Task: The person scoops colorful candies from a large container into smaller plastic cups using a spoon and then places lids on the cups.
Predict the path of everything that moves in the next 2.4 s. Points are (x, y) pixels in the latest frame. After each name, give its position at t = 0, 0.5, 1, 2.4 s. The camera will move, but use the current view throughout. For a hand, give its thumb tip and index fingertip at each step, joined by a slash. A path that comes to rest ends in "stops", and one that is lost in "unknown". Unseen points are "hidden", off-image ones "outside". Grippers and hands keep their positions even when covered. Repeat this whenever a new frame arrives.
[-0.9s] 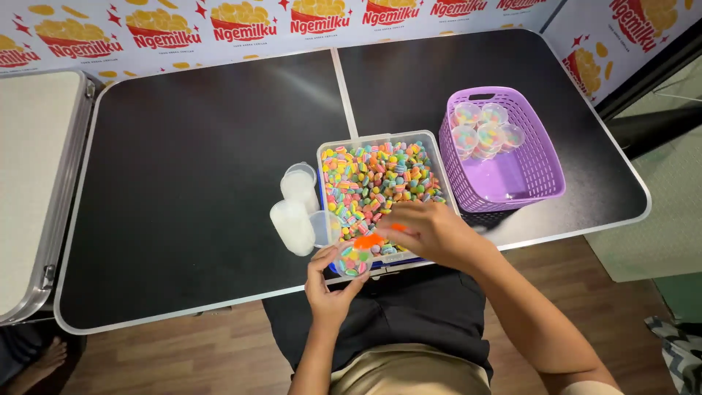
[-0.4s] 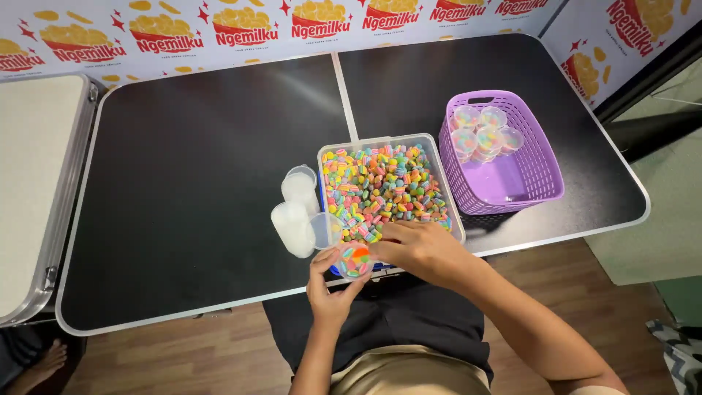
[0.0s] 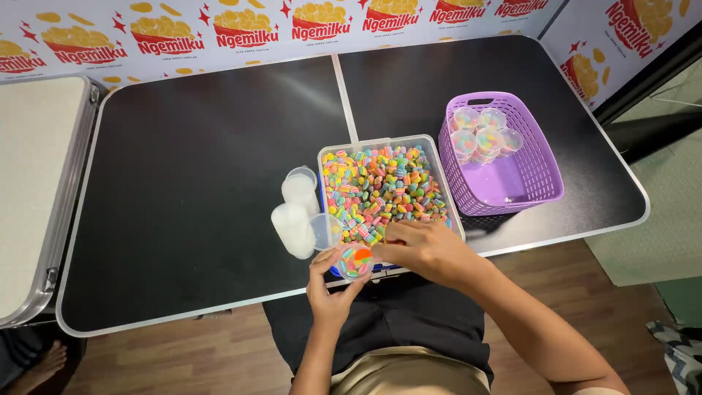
orange plastic spoon: (366, 253) (368, 256) (367, 238) (364, 178)
right hand: (390, 244)/(383, 254) (386, 248)/(382, 256) (386, 229)/(383, 224) (371, 166)/(386, 186)

